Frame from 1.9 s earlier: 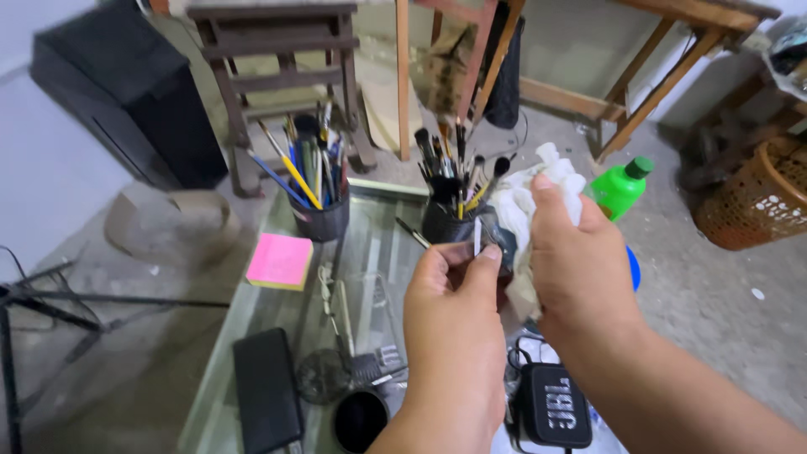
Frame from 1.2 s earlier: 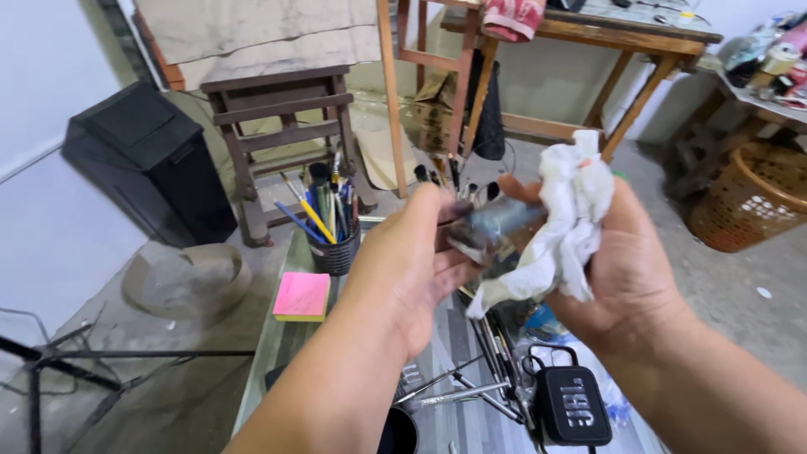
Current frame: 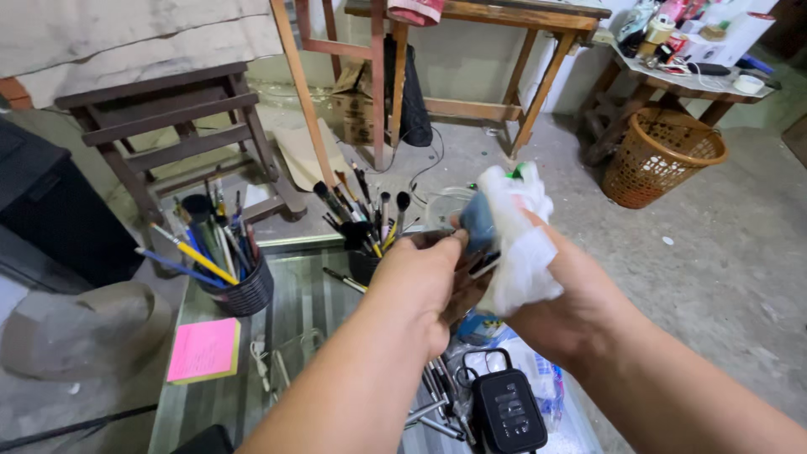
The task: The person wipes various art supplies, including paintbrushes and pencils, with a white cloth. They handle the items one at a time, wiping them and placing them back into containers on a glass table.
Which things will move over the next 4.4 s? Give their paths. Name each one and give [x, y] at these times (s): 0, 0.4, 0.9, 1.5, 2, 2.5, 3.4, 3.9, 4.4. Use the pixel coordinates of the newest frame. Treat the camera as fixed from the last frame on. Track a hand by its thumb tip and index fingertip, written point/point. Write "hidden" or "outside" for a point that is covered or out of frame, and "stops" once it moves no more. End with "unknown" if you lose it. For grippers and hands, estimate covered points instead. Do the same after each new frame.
crumpled white cloth: [514, 240] [536, 173] [568, 251] [482, 250] [409, 343] [425, 329] outside outside outside
clear phone case: [298, 358] [298, 358] [298, 358] [298, 358] [298, 358] [345, 363] outside hidden hidden
left hand: [464, 230]/[463, 235] [495, 185]/[510, 199] [476, 236]/[482, 237] [354, 303]/[350, 306] [363, 394]/[341, 397] [337, 381]/[331, 380] outside outside outside
right hand: [523, 205]/[482, 211] [511, 174]/[508, 165] [603, 223]/[580, 231] [499, 228]/[481, 241] [403, 320]/[401, 323] [422, 298]/[411, 305] [136, 425]/[150, 434] outside outside

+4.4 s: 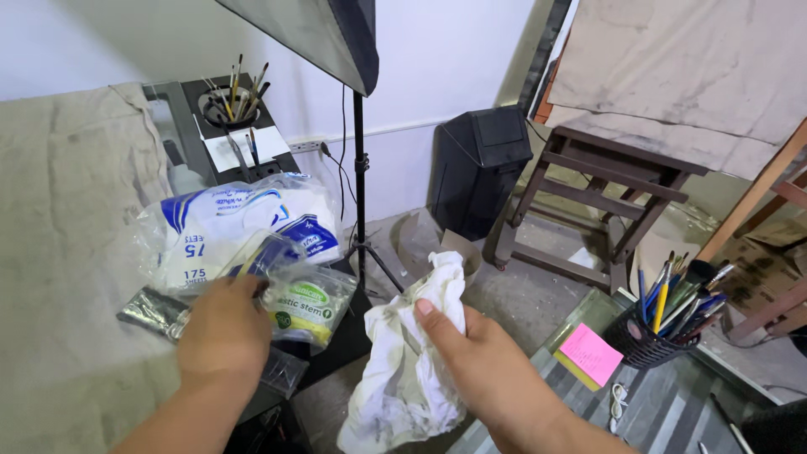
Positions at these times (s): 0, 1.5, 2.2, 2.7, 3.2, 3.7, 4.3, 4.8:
crumpled white cloth: [403, 359] [686, 435] [666, 422] [499, 384] [428, 365] [419, 350] outside outside
pink sticky note pad: [589, 356] [589, 348] [587, 346] [400, 268] [253, 266] [273, 261] hidden hidden
left hand: [257, 305]/[260, 283] [595, 377]/[558, 316] [606, 380]/[556, 327] [425, 302]/[361, 256] [275, 296]/[211, 253] [297, 280]/[264, 235] [628, 405]/[646, 375] outside
right hand: [420, 300]/[412, 326] [714, 396]/[681, 394] [682, 385]/[651, 384] [527, 328]/[502, 330] [453, 311]/[445, 314] [449, 301]/[459, 316] outside outside

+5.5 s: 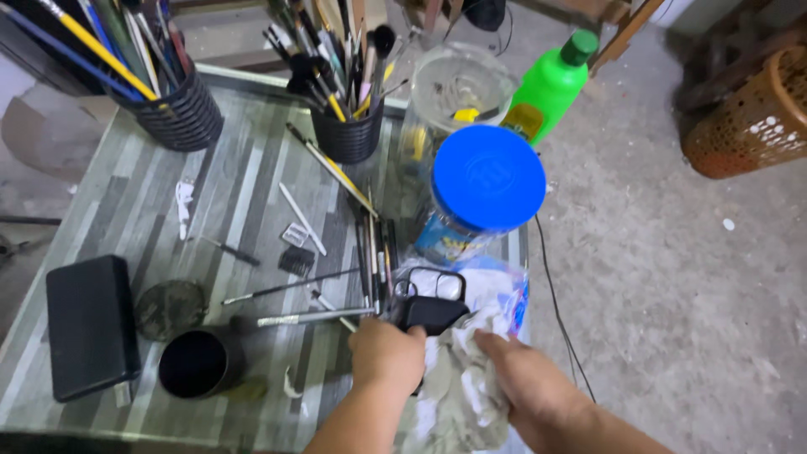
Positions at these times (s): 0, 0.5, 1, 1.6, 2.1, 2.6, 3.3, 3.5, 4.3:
crumpled white cloth: [459, 385] [456, 375] [432, 369] [388, 305] [364, 209] outside outside outside outside
black JBL speaker: [432, 315] [430, 308] [386, 307] [185, 208] [12, 97] outside hidden hidden hidden
black-rimmed phone case: [435, 286] [432, 277] [390, 252] [279, 192] [189, 83] outside outside outside outside
left hand: [415, 327]/[377, 331] [428, 326]/[396, 325] [367, 278]/[351, 295] [291, 203]/[347, 183] [137, 112]/[259, 66] outside unknown
right hand: [475, 328]/[449, 343] [477, 330]/[449, 335] [465, 319]/[436, 322] [413, 221]/[334, 239] [430, 131]/[402, 130] outside outside outside outside

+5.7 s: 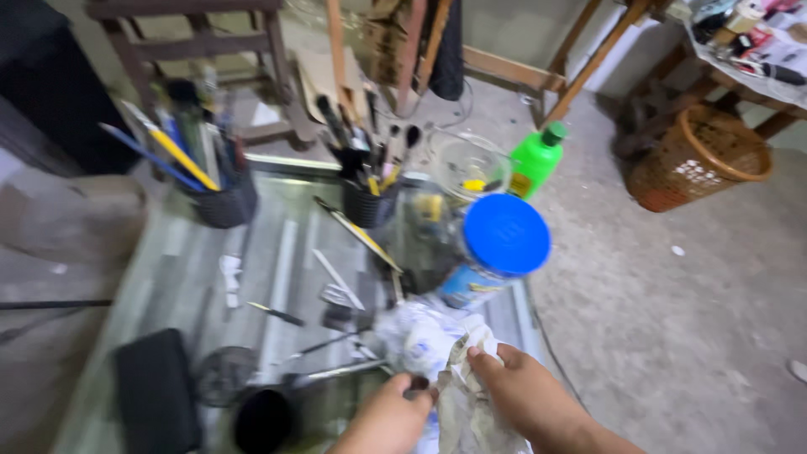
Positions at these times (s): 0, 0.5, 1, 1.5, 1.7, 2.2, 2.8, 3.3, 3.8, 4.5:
crumpled white cloth: [469, 393] [486, 390] [382, 313] [152, 238] outside outside outside [187, 350] [449, 350] [418, 367]
blue and clear plastic tissue pack: [422, 340] [430, 342] [290, 224] outside outside hidden hidden hidden hidden hidden
left hand: [433, 393]/[424, 387] [426, 359]/[412, 372] [262, 256]/[261, 238] [8, 172]/[49, 171] outside unknown
right hand: [474, 349]/[468, 369] [493, 345]/[493, 367] [389, 254]/[362, 261] [124, 222]/[116, 201] outside outside outside [162, 327]/[190, 310] [436, 318]/[442, 317] [400, 329]/[407, 336]

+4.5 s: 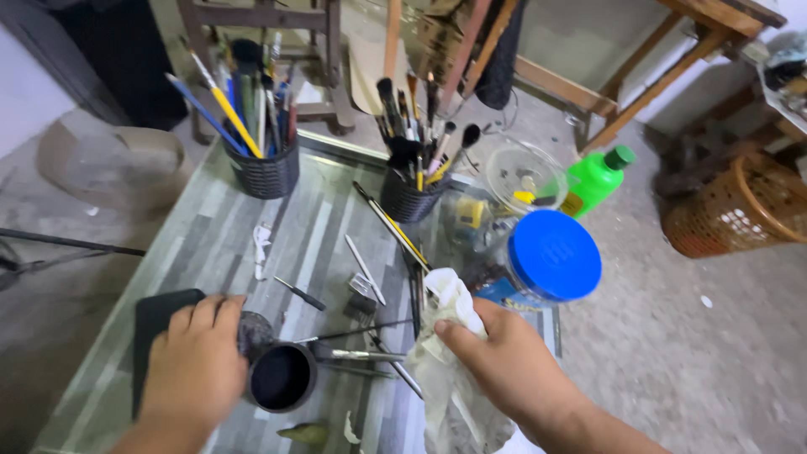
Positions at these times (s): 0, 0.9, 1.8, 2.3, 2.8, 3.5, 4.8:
crumpled white cloth: [448, 366] [446, 396] [435, 401] [458, 312] [405, 334] [291, 382] [411, 356]
round worn black lid: [252, 334] [289, 360] [339, 319] [371, 228] [311, 250] [202, 242] [225, 214]
small round black jar: [282, 376] [282, 376] [337, 343] [374, 270] [323, 294] [206, 269] [229, 232]
coiled white USB cable: [261, 247] [261, 247] [261, 247] [261, 247] [261, 247] [261, 247] [431, 202]
left hand: [237, 355]/[237, 293] [301, 393]/[272, 322] [350, 352]/[311, 286] [379, 204]/[335, 231] [337, 225]/[294, 273] [200, 237]/[210, 270] [419, 224]/[404, 212]
right hand: [437, 324]/[440, 333] [432, 350]/[429, 358] [418, 333]/[412, 326] [408, 228]/[397, 255] [356, 257]/[348, 286] [305, 316]/[284, 330] [448, 287]/[430, 301]

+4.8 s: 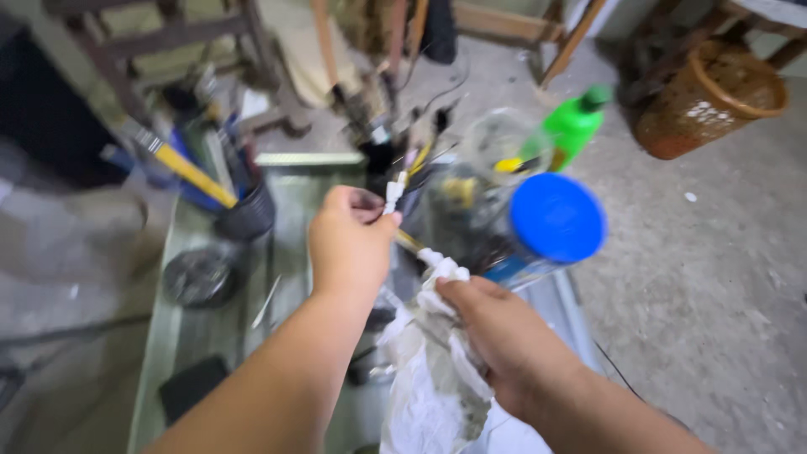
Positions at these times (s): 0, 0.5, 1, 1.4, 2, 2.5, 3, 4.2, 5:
crumpled white cloth: [429, 359] [546, 306] [520, 335] [451, 388] [439, 396] [394, 397] outside [398, 406] [461, 359]
coiled white USB cable: [395, 193] [452, 168] hidden hidden hidden hidden hidden hidden hidden
white cotton swab: [266, 303] [266, 303] [266, 303] [266, 303] [257, 296] [161, 349] hidden hidden hidden
black rectangular power bank: [193, 388] [193, 388] [193, 388] [193, 388] [193, 388] [193, 388] [178, 441] [216, 368] [238, 354]
left hand: [391, 219]/[372, 212] [454, 161]/[451, 164] [382, 238]/[384, 240] [276, 369]/[269, 366] [253, 316]/[221, 310] [190, 355]/[169, 370] [207, 426]/outside [239, 410]/[173, 368] [362, 315]/[363, 276]
right hand: [441, 279]/[428, 298] [555, 224]/[525, 251] [525, 244]/[497, 265] [440, 312]/[417, 336] [437, 312]/[419, 337] [379, 315]/[361, 344] [312, 372]/[297, 402] [391, 324]/[370, 351] [461, 297]/[446, 323]

